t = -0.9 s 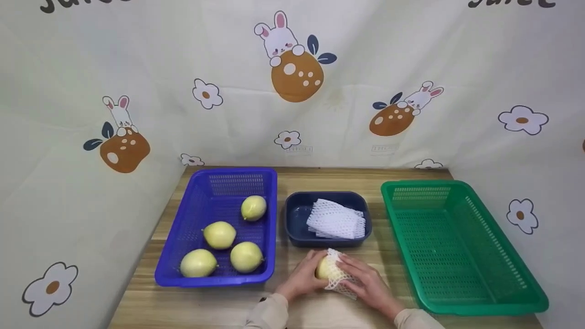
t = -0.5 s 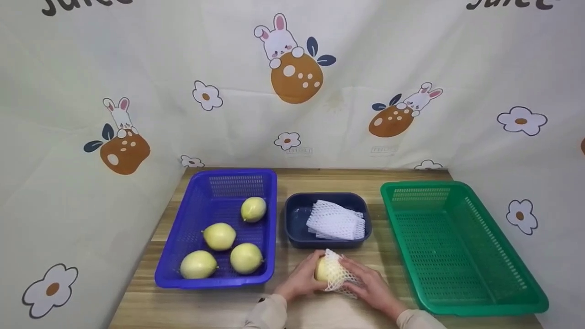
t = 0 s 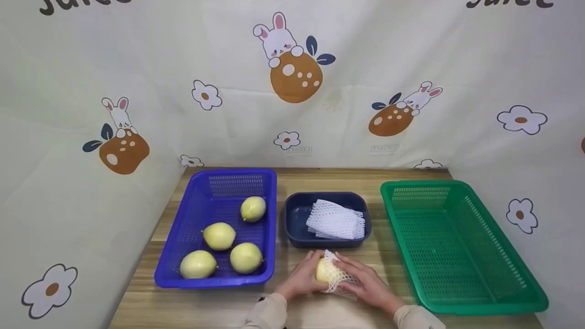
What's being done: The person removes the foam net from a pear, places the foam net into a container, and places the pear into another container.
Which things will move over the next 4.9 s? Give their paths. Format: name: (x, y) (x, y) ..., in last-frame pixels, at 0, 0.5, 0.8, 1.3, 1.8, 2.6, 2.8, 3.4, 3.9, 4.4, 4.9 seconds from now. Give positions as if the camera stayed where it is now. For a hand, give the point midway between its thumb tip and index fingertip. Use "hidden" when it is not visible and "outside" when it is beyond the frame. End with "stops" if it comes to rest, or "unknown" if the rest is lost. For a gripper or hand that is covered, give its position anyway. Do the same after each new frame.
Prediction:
yellow pear: (329, 271) (320, 272) (315, 269) (314, 258) (286, 225) (251, 190) (247, 190) (241, 205) (239, 220) (242, 226) (243, 230)
white foam net: (339, 274) (340, 281) (346, 275) (343, 264) (348, 223) (357, 174) (354, 172) (345, 175) (329, 187) (325, 201) (329, 207)
left hand: (325, 273) (319, 275) (313, 271) (313, 258) (284, 225) (250, 190) (246, 191) (241, 206) (239, 214) (243, 222) (244, 227)
right hand: (334, 276) (339, 275) (347, 270) (348, 259) (357, 223) (365, 176) (361, 172) (350, 176) (334, 187) (328, 204) (326, 214)

